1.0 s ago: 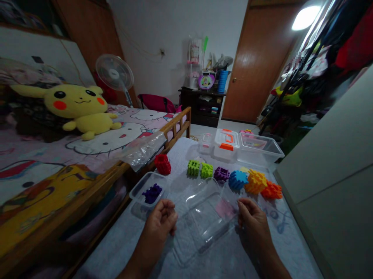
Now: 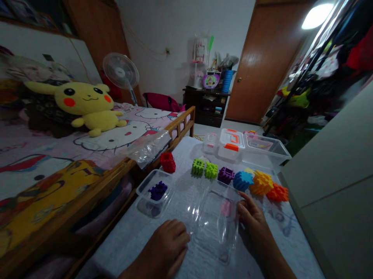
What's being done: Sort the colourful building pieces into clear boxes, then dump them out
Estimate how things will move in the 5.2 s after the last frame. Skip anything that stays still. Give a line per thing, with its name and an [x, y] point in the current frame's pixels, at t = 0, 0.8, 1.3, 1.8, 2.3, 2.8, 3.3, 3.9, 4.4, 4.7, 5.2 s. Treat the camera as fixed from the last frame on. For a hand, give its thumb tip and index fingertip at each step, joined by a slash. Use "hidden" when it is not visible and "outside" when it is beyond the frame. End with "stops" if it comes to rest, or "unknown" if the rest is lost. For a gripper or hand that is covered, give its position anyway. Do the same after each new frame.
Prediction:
red building block cube: [167, 159] [169, 159] [170, 160] [180, 158] [224, 224] [223, 232] [221, 236] [217, 232] stops
left hand: [180, 248]/[187, 251] [165, 169]/[174, 156] [165, 167]/[172, 160] [175, 167]/[183, 158] [219, 232]/[229, 221] [214, 240]/[222, 225] [214, 240]/[214, 236] [181, 169]/[190, 155] [168, 176]/[175, 165] [170, 174]/[177, 166] [170, 173]/[180, 162]

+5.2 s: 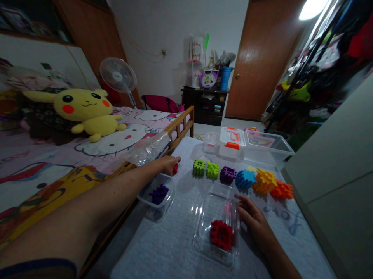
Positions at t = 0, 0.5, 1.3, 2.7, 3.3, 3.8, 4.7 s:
red building block cube: [174, 168] [187, 158] [226, 213] [221, 205] stops
left hand: [170, 175]/[180, 164] [182, 168]/[192, 154] [223, 220]/[234, 203] [183, 236]/[192, 227] [179, 244]/[182, 250] [165, 257]/[176, 264] unknown
right hand: [239, 206]/[236, 197] [238, 206]/[235, 197] [239, 208]/[234, 198] [239, 208]/[234, 198] [238, 207]/[234, 198] [238, 207]/[235, 198] [249, 205]/[248, 196]

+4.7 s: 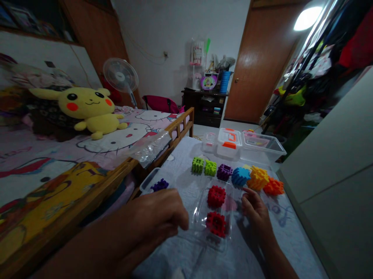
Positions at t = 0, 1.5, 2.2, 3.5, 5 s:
clear plastic clamshell box: [210, 215] [214, 213] [205, 177] [174, 159] [174, 161]
red building block cube: [216, 224] [216, 223] [207, 188] [175, 165] hidden
red building block cube: [216, 196] [216, 194] [207, 164] [178, 152] [177, 154]
right hand: [242, 198]/[242, 190] [231, 204]/[231, 201] [224, 177]/[223, 176] [180, 163]/[185, 158] [196, 169]/[194, 159]

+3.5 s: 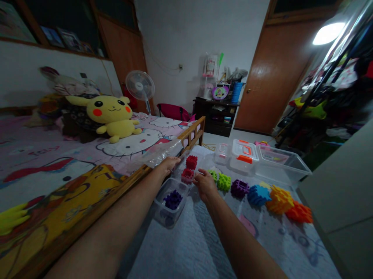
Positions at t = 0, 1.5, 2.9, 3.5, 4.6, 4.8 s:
small clear box with pink latches: [221, 155] [221, 155] [222, 153] [221, 148] [231, 224] [230, 225]
clear lid with pink handle: [223, 149] [223, 149] [223, 147] [221, 142] [231, 219] [230, 219]
left hand: [183, 160]/[181, 163] [203, 178]/[208, 174] [216, 213]/[221, 212] [215, 214]/[221, 212] [219, 208]/[214, 201] [216, 207]/[213, 202]
right hand: [194, 176]/[199, 169] [208, 182]/[207, 171] [220, 145]/[220, 146] [222, 143]/[220, 145] [248, 215]/[244, 215] [247, 213]/[244, 215]

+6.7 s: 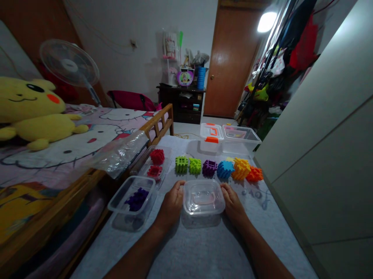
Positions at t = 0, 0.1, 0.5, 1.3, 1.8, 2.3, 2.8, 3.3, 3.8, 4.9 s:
clear lid with pink handle: [203, 197] [204, 197] [203, 197] [205, 193] [207, 197] [236, 187] [239, 201] [238, 208] [226, 213] [226, 213]
left hand: [183, 187]/[188, 184] [184, 187]/[189, 186] [196, 203]/[190, 178] [201, 214]/[186, 173] [198, 217]/[189, 175] [194, 216]/[190, 177] [192, 222]/[190, 177] [191, 196]/[191, 180] [184, 193]/[186, 179] [185, 187]/[185, 181]
right hand: [220, 187]/[218, 192] [220, 187]/[218, 192] [219, 198]/[221, 176] [214, 207]/[219, 178] [211, 214]/[217, 181] [252, 181]/[238, 189] [251, 184]/[253, 207] [251, 198]/[256, 202] [219, 173]/[217, 166] [195, 173]/[190, 161]

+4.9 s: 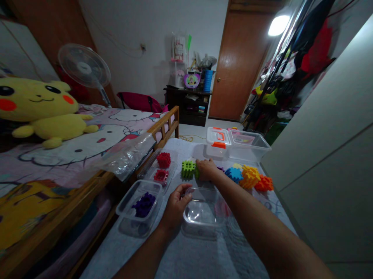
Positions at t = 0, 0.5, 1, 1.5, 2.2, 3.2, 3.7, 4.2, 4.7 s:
right hand: [201, 179]/[196, 165] [201, 176]/[198, 164] [202, 176]/[198, 164] [198, 179]/[198, 161] [199, 179]/[197, 162] [189, 176]/[186, 155] [188, 174]/[185, 162] stops

